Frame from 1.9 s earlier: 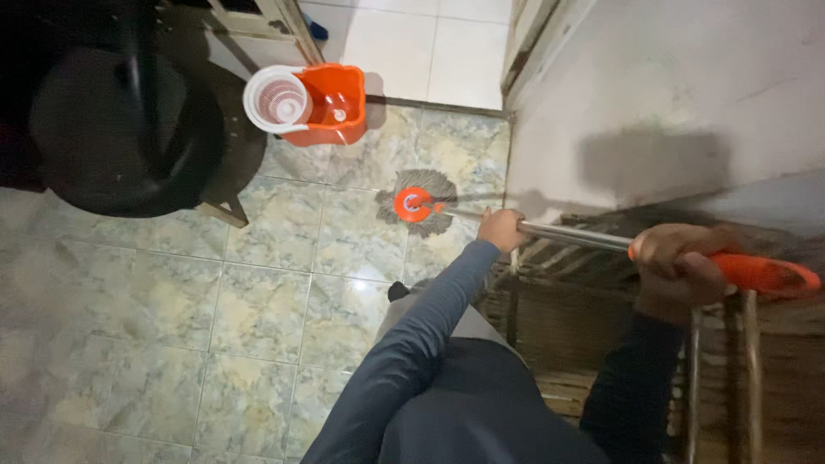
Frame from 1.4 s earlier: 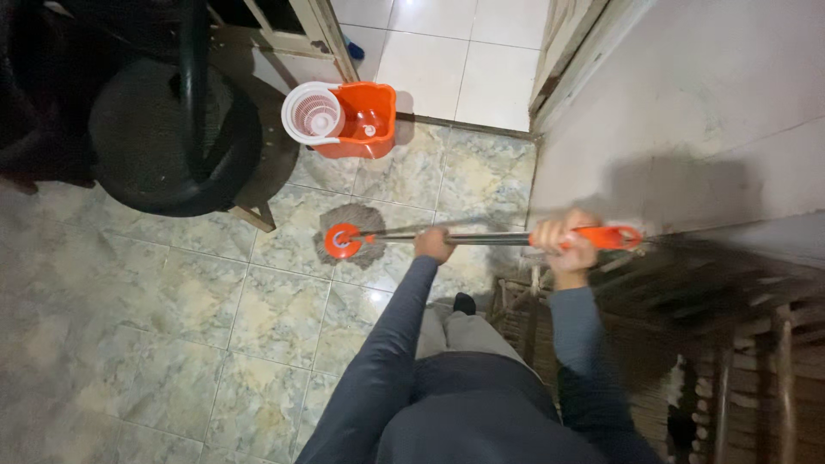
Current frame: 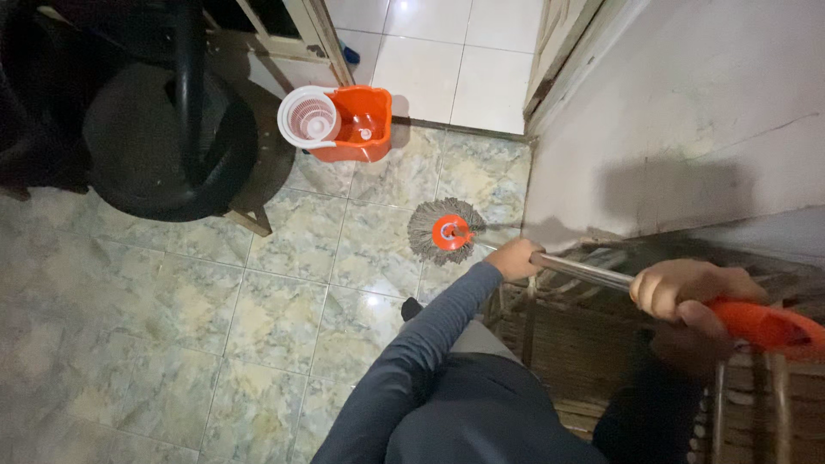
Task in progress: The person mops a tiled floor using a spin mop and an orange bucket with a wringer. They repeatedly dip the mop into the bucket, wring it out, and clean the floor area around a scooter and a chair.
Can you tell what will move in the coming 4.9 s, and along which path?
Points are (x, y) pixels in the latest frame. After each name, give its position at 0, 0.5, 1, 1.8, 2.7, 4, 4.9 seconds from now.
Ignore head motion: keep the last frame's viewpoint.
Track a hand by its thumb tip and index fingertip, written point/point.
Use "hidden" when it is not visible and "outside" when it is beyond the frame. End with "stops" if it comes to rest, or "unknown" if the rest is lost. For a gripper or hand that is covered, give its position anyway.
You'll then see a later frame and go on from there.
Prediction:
spin mop with orange handle: (544, 260) (511, 242) (420, 243) (516, 250) (522, 246) (279, 360) (303, 290)
left hand: (538, 265)/(539, 264) (507, 246)/(504, 244) (426, 249)/(417, 244) (510, 253)/(516, 239) (526, 250)/(522, 246) (297, 350)/(287, 356) (336, 284)/(327, 287)
right hand: (685, 307)/(685, 322) (659, 253)/(657, 266) (510, 223)/(514, 232) (668, 274)/(670, 287) (685, 255)/(676, 270) (262, 328)/(281, 324) (272, 225)/(303, 221)

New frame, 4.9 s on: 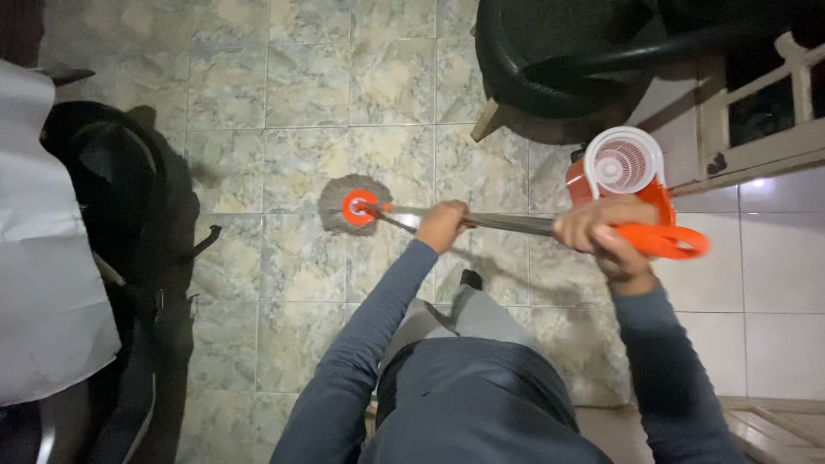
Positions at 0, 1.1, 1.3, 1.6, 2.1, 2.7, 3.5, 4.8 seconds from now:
spin mop with orange handle: (474, 219) (524, 231) (477, 236) (410, 243) (379, 233) (385, 230) (394, 231) (472, 227)
left hand: (467, 229)/(462, 220) (519, 237)/(513, 233) (476, 239)/(468, 235) (417, 241)/(408, 237) (388, 236)/(377, 230) (472, 220)/(453, 219) (479, 222)/(464, 224) (567, 227)/(558, 222)
right hand: (604, 230)/(600, 249) (687, 238)/(683, 245) (605, 242)/(601, 247) (492, 245)/(488, 247) (440, 215)/(440, 225) (547, 191)/(532, 201) (564, 185)/(537, 220) (718, 215)/(658, 238)

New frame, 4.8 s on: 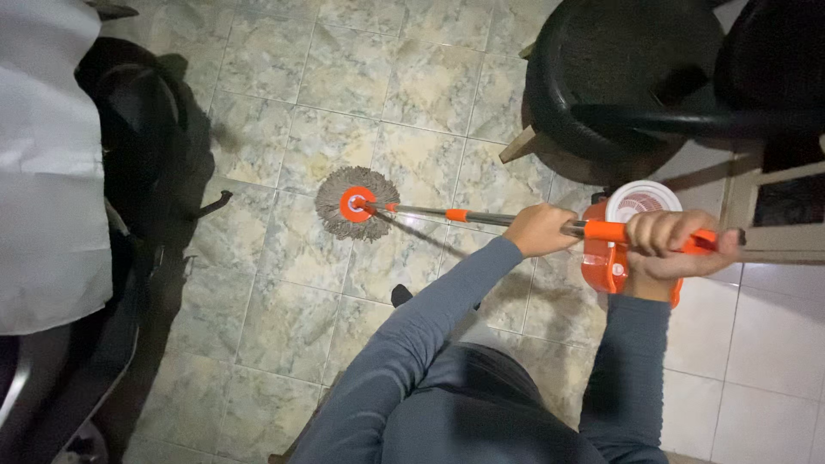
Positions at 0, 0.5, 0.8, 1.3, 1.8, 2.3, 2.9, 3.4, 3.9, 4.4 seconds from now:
spin mop with orange handle: (487, 219) (426, 209) (405, 200) (464, 214) (526, 229) (610, 236) (693, 281) (691, 263) (622, 228) (550, 192)
left hand: (580, 235)/(570, 230) (490, 225)/(484, 221) (463, 214)/(454, 212) (457, 221)/(446, 219) (509, 237)/(501, 232) (580, 244)/(566, 238) (655, 282)/(641, 275) (658, 265)/(649, 260) (594, 232)/(590, 226) (529, 199)/(519, 193)
right hand: (739, 240)/(673, 256) (587, 220)/(553, 233) (543, 202)/(519, 221) (607, 219)/(578, 240) (723, 242)/(680, 265) outside/(809, 314) outside outside outside/(782, 283) (719, 206)/(666, 215)

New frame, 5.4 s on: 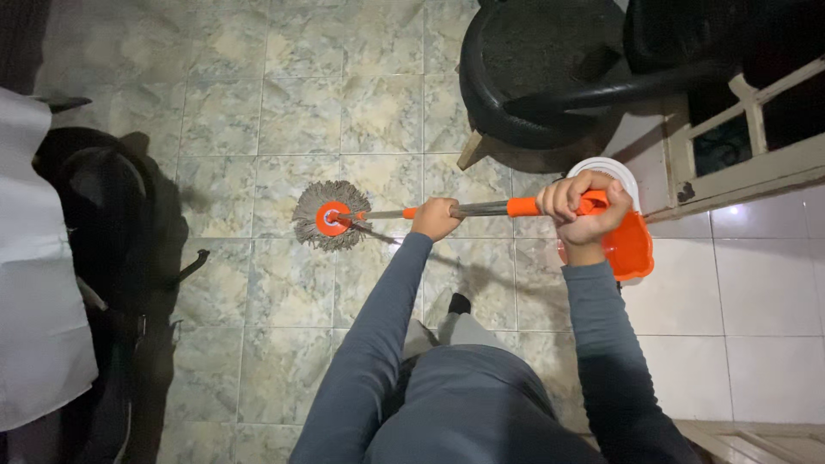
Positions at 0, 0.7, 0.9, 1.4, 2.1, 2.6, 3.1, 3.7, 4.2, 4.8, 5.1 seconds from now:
spin mop with orange handle: (464, 210) (427, 220) (398, 226) (333, 263) (321, 286) (330, 302) (285, 322) (234, 330) (235, 340) (253, 344) (264, 342)
left hand: (461, 215)/(454, 217) (433, 221)/(428, 222) (405, 230)/(401, 228) (345, 263)/(341, 265) (334, 271)/(332, 281) (345, 280)/(340, 292) (308, 300)/(303, 311) (270, 316)/(258, 309) (277, 315)/(263, 325) (283, 319)/(278, 325) (290, 321)/(287, 321)
right hand: (619, 180)/(583, 209) (570, 179)/(534, 203) (523, 179)/(494, 206) (409, 212)/(395, 235) (368, 252)/(373, 277) (383, 293)/(387, 309) (324, 314)/(329, 327) (238, 327)/(252, 340) (221, 361)/(249, 372) (250, 381)/(272, 382) (269, 372)/(290, 377)

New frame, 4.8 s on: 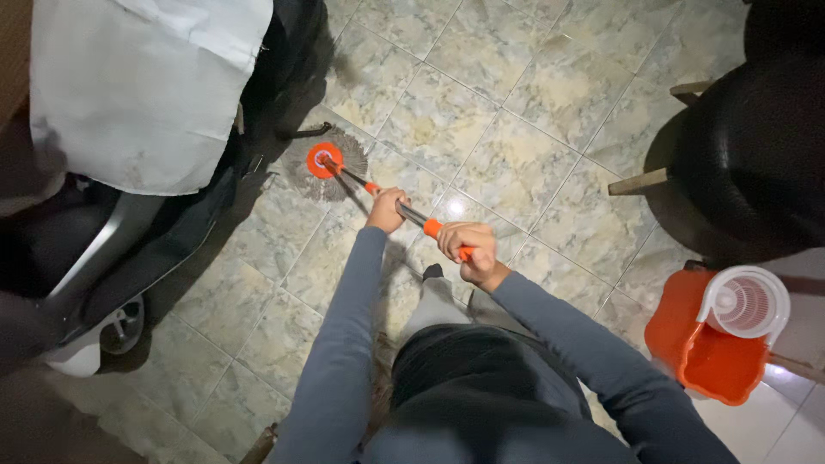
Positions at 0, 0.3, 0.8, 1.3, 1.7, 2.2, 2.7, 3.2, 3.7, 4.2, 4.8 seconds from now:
spin mop with orange handle: (407, 211) (409, 215) (431, 217) (421, 207) (414, 208) (440, 208) (427, 205) (406, 191) (413, 169) (412, 186) (448, 201)
left hand: (408, 203)/(401, 206) (408, 208)/(404, 206) (431, 208)/(425, 210) (423, 201)/(418, 201) (416, 204)/(413, 200) (443, 202)/(440, 199) (430, 199)/(429, 200) (406, 189)/(414, 175) (425, 174)/(420, 166) (412, 184)/(419, 180) (437, 199)/(451, 194)
right hand: (476, 247)/(460, 257) (475, 248)/(465, 262) (506, 268)/(497, 282) (479, 272)/(475, 273) (461, 263)/(463, 268) (506, 266)/(497, 276) (477, 273)/(474, 278) (437, 251)/(444, 251) (453, 206)/(452, 216) (453, 230)/(452, 238) (516, 248)/(508, 260)

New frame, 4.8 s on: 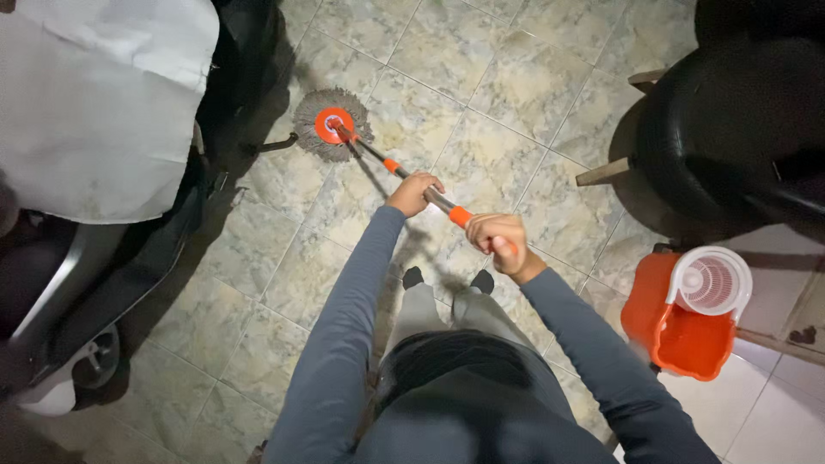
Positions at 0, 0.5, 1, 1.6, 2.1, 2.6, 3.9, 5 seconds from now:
spin mop with orange handle: (433, 196) (501, 210) (580, 230) (551, 235) (476, 153) (501, 153) (515, 186) (491, 163)
left hand: (425, 197)/(439, 191) (482, 208)/(498, 207) (554, 229)/(571, 231) (527, 232)/(535, 236) (453, 186)/(463, 145) (472, 182)/(490, 145) (496, 187)/(507, 178) (480, 181)/(489, 164)
right hand: (496, 235)/(492, 248) (624, 264)/(605, 282) (787, 313)/(737, 327) (714, 325)/(665, 328) (554, 194)/(535, 206) (610, 192)/(579, 208) (641, 292)/(604, 285) (553, 214)/(547, 228)

